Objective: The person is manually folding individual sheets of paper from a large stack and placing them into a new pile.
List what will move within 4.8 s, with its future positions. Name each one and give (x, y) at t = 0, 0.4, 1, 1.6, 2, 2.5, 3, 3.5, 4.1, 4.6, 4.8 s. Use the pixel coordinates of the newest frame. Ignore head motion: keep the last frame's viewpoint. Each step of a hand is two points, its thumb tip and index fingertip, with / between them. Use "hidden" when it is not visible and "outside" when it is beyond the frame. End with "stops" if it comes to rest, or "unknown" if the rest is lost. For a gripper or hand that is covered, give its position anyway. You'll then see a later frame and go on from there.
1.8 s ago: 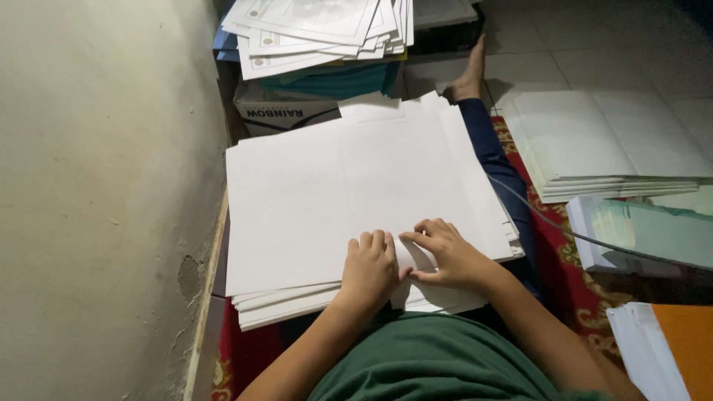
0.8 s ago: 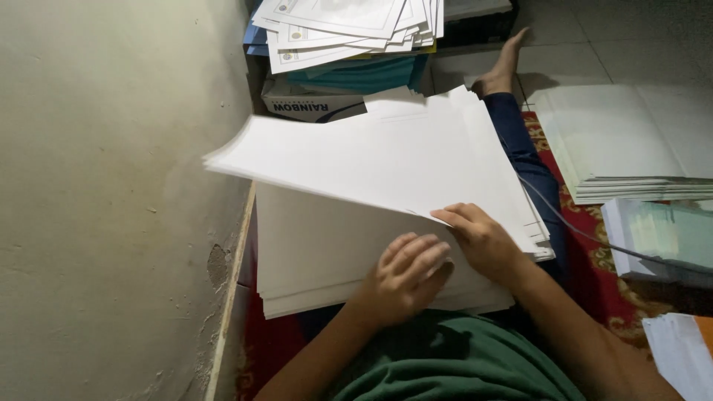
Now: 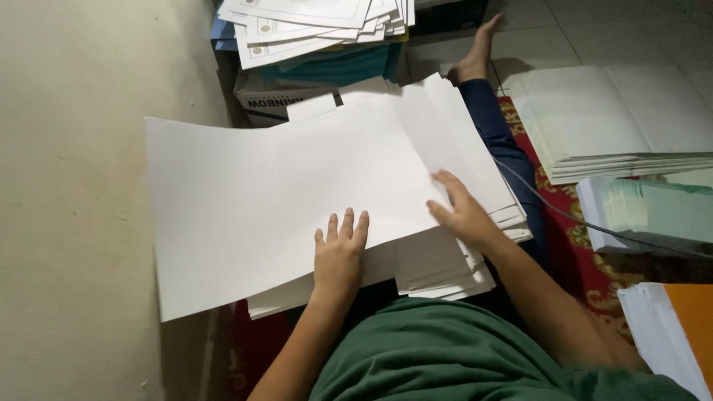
white paper folder sheet with printed cover: (292, 203) (302, 198) (305, 196) (303, 195) (304, 195) (307, 196) (308, 195) (366, 199) (366, 193) (374, 205) (374, 204)
left hand: (354, 244)/(365, 216) (389, 248)/(400, 223) (391, 259)/(409, 232) (391, 260)/(408, 232) (388, 260)/(408, 232) (389, 262)/(409, 232) (387, 260)/(410, 231) (362, 295)/(418, 268) (279, 191)/(263, 174) (327, 213)/(303, 191) (352, 213)/(327, 189)
right hand: (426, 207)/(431, 178) (425, 221)/(419, 192) (409, 228)/(411, 199) (407, 217)/(415, 187) (398, 142)/(408, 120) (408, 210)/(415, 179) (397, 153)/(407, 128) (475, 136)/(464, 126) (448, 165)/(464, 143) (427, 187)/(436, 164) (410, 210)/(413, 179)

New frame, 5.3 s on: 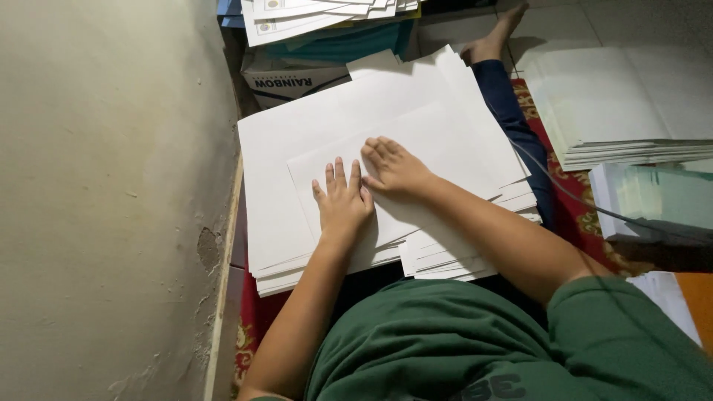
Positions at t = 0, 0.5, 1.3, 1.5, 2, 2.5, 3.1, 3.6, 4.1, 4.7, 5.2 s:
left hand: (362, 192)/(357, 162) (366, 176)/(339, 155) (333, 163)/(305, 150) (333, 164)/(305, 150) (336, 170)/(316, 152) (362, 201)/(332, 181) (356, 164)/(348, 142) (322, 183)/(309, 162) (334, 162)/(319, 143) (356, 163)/(344, 142) (359, 215)/(346, 191)
right hand: (360, 182)/(361, 148) (414, 137)/(437, 107) (426, 145)/(445, 118) (414, 122)/(438, 97) (369, 152)/(380, 122) (448, 173)/(457, 143) (383, 151)/(388, 123) (431, 176)/(450, 144) (403, 133)/(417, 109) (371, 171)/(373, 142) (451, 164)/(477, 141)

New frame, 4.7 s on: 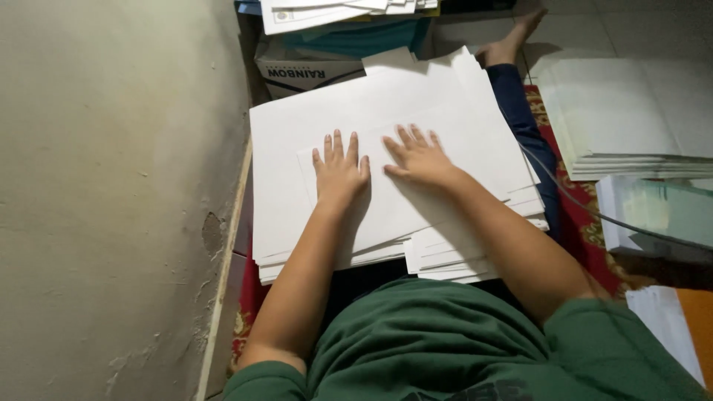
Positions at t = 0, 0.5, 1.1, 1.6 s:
white paper folder sheet with printed cover: (392, 186) (391, 181) (356, 191) (306, 93)
left hand: (367, 158)/(356, 136) (367, 210)/(355, 185) (379, 223)/(391, 194) (338, 212)/(323, 198)
right hand: (381, 167)/(385, 138) (462, 165)/(490, 144) (449, 163)/(442, 142) (427, 182)/(410, 172)

